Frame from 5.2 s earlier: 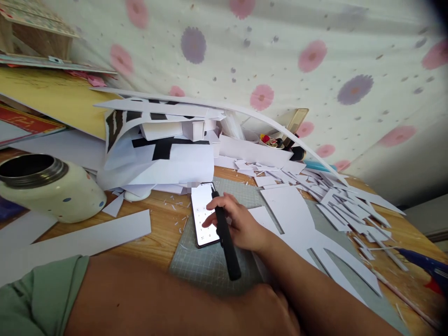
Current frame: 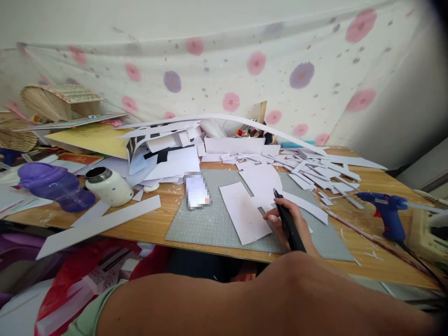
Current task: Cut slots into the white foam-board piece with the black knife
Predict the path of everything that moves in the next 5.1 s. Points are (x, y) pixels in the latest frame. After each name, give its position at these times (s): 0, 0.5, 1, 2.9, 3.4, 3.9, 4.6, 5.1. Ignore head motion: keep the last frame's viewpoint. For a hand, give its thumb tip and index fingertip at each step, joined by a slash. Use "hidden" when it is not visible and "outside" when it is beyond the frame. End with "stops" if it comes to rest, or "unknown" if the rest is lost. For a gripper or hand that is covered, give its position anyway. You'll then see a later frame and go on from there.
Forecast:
black utility knife: (288, 226) (288, 227) (293, 235) (287, 212) (285, 213) (285, 215) (227, 197) (215, 195)
right hand: (268, 214)/(273, 202) (268, 216)/(274, 202) (272, 216)/(276, 204) (280, 223)/(284, 202) (277, 219)/(280, 200) (273, 217)/(279, 201) (211, 191)/(208, 180) (206, 192)/(201, 182)

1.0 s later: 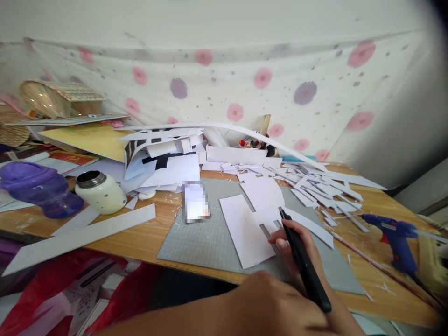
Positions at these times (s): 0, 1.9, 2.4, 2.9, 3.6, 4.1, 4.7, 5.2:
black utility knife: (302, 261) (294, 234) (293, 235) (293, 237) (231, 213) (217, 208) (207, 219) (207, 221)
right hand: (278, 238)/(283, 223) (287, 245)/(291, 221) (284, 241)/(287, 219) (280, 238)/(286, 220) (214, 205)/(212, 192) (208, 203)/(203, 192) (197, 214)/(189, 203) (196, 216)/(188, 207)

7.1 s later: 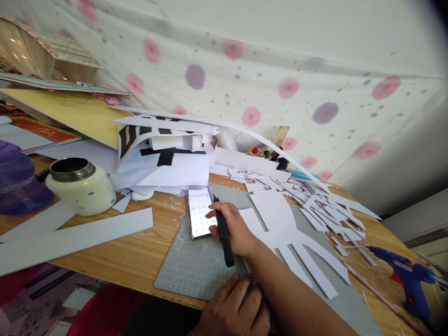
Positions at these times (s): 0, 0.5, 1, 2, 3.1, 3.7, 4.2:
black utility knife: (223, 233) (227, 224) (225, 233) (228, 226) (221, 238) (218, 241) (231, 234)
right hand: (212, 227)/(210, 211) (217, 220)/(217, 201) (209, 230)/(207, 212) (217, 220)/(216, 204) (206, 236)/(204, 216) (207, 240)/(199, 221) (217, 230)/(215, 213)

